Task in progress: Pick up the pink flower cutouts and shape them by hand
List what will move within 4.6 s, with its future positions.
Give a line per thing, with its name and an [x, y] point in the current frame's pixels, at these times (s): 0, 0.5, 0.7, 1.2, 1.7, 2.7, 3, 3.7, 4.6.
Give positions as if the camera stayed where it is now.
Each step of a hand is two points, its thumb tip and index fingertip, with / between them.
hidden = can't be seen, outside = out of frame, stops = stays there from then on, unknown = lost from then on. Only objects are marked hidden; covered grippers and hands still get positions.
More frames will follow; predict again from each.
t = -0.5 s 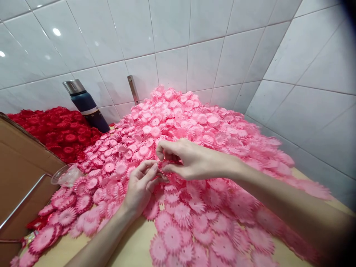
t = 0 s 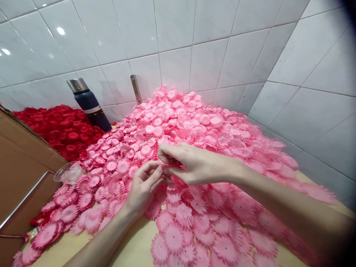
left hand: [164, 168]/[165, 163] [163, 168]/[160, 164] [160, 165]/[160, 162] [160, 166]/[159, 165] [160, 166]/[162, 167] [160, 167]/[163, 171] unknown
right hand: [171, 169]/[172, 167] [166, 176]/[163, 165] [170, 182]/[160, 169] [166, 177]/[158, 171] [169, 169]/[167, 173] [166, 167]/[169, 174] [177, 147]/[180, 154] [163, 173]/[175, 175] [181, 145]/[187, 151]

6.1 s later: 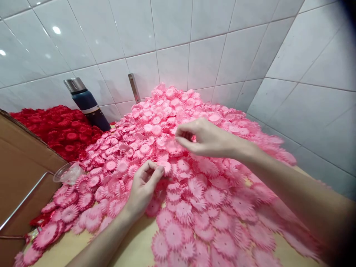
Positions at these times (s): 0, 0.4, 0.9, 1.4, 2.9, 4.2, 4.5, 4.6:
left hand: [163, 167]/[160, 178] [164, 169]/[162, 176] [162, 168]/[160, 175] [164, 168]/[162, 174] [168, 172]/[169, 174] [167, 172]/[166, 175] stops
right hand: [181, 139]/[184, 146] [189, 133]/[193, 137] [184, 143]/[180, 146] [179, 145]/[181, 139] [171, 171]/[173, 174] [187, 133]/[182, 136] [182, 138]/[177, 132] [181, 140]/[176, 131]

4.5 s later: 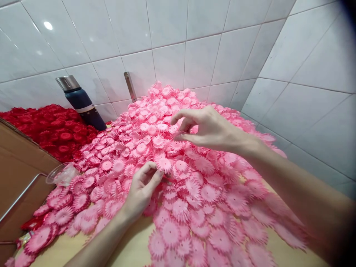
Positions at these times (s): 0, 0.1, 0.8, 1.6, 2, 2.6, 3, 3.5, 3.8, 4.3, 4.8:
left hand: [164, 171]/[163, 174] [164, 171]/[163, 175] [164, 170]/[163, 174] [162, 173]/[163, 175] [163, 173]/[164, 175] [163, 172]/[165, 176] [162, 172]/[166, 176] [161, 170]/[156, 178] [164, 171]/[161, 172] [161, 169]/[159, 170] [160, 169]/[158, 173]
right hand: [179, 137]/[174, 131] [177, 138]/[173, 130] [172, 142]/[178, 141] [166, 184]/[170, 174] [163, 178]/[167, 175] [166, 174]/[168, 176] [171, 161]/[172, 166] [172, 165]/[169, 172] [172, 165]/[169, 171] [171, 164]/[170, 170] [170, 162]/[168, 169]

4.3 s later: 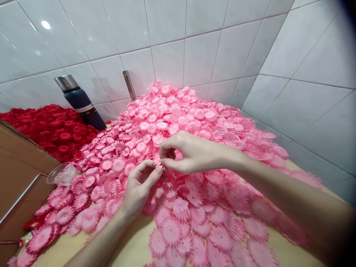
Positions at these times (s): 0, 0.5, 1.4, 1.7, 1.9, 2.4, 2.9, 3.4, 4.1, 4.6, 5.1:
left hand: [160, 168]/[159, 169] [160, 167]/[158, 172] [160, 166]/[159, 166] [158, 164]/[156, 165] [157, 164]/[156, 163] [156, 164]/[158, 164] [154, 163]/[158, 165] [154, 163]/[157, 165] [156, 164]/[151, 164] [160, 166]/[158, 164] [159, 165]/[156, 166]
right hand: [171, 162]/[170, 169] [170, 161]/[168, 167] [169, 164]/[165, 162] [163, 175]/[158, 164] [164, 165]/[158, 160] [164, 161]/[162, 159] [162, 166]/[163, 165] [165, 163]/[166, 159] [165, 162]/[161, 159] [157, 169]/[160, 158] [161, 169]/[160, 161]

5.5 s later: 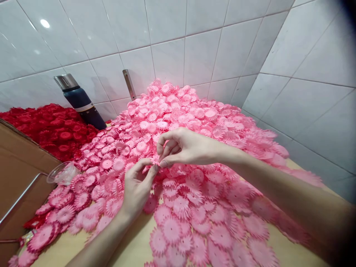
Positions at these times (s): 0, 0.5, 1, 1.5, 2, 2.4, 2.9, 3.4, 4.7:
left hand: [159, 164]/[159, 166] [160, 166]/[157, 167] [158, 165]/[158, 168] [151, 161]/[152, 163] [157, 165]/[160, 167] [157, 166]/[163, 168] stops
right hand: [161, 168]/[162, 159] [163, 172]/[162, 159] [165, 168]/[166, 161] [180, 144]/[176, 145] [164, 174]/[173, 168] [163, 170]/[170, 171] [165, 172]/[171, 175] [168, 173]/[167, 175] [162, 170]/[167, 173]

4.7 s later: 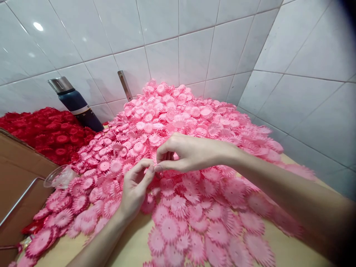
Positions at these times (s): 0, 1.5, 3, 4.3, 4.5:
left hand: [155, 167]/[159, 170] [155, 167]/[157, 166] [155, 165]/[157, 164] stops
right hand: [157, 170]/[163, 173] [167, 163]/[166, 170] [168, 159]/[168, 167] [160, 172]/[160, 167] [163, 166]/[158, 165]

